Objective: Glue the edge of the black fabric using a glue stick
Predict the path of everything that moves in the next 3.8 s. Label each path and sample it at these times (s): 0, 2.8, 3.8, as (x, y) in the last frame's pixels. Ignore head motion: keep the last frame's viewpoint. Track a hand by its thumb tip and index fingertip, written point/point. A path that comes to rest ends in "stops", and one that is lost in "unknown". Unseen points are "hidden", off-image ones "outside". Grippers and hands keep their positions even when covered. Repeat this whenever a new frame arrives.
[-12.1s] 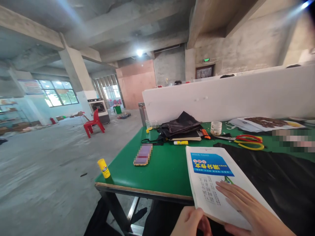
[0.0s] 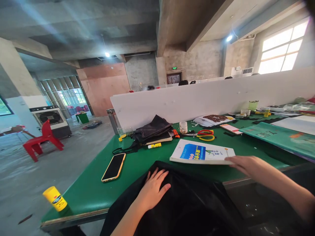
blue and white book: (203, 153) (184, 187) (180, 181)
large black fabric sheet: (180, 203) (220, 186) (229, 176)
left hand: (170, 184)/(169, 172) (163, 171)/(162, 161) (152, 169)/(148, 160)
right hand: (232, 163)/(224, 159) (235, 173)/(231, 175) (186, 178)/(179, 164)

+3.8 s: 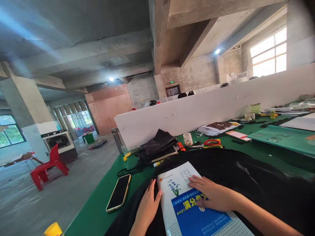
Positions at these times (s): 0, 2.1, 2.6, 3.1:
blue and white book: (191, 205) hidden hidden (195, 185)
right hand: (198, 200)/(188, 183) (224, 206)/(215, 203) (209, 199)/(204, 203) (251, 195)/(257, 181)

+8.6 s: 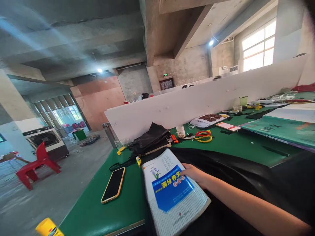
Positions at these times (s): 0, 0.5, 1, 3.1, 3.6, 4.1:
blue and white book: (172, 190) (149, 212) (160, 205) (232, 177) (181, 170) (184, 193)
large black fabric sheet: (226, 187) (219, 189) (212, 190) hidden hidden (203, 183)
right hand: (179, 177)/(173, 169) (162, 194)/(155, 185) (171, 187)/(164, 180) (238, 155)/(229, 151) (183, 148)/(180, 139) (178, 173)/(176, 169)

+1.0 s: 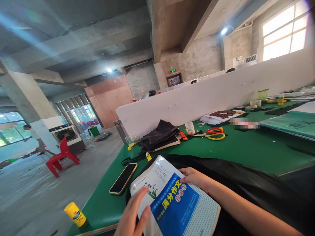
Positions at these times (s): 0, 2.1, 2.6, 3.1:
blue and white book: (171, 200) (250, 178) (192, 167) (195, 191)
large black fabric sheet: (226, 190) hidden hidden (217, 182)
right hand: (181, 184)/(174, 177) (257, 154)/(246, 149) (194, 145)/(190, 136) (189, 170)/(186, 166)

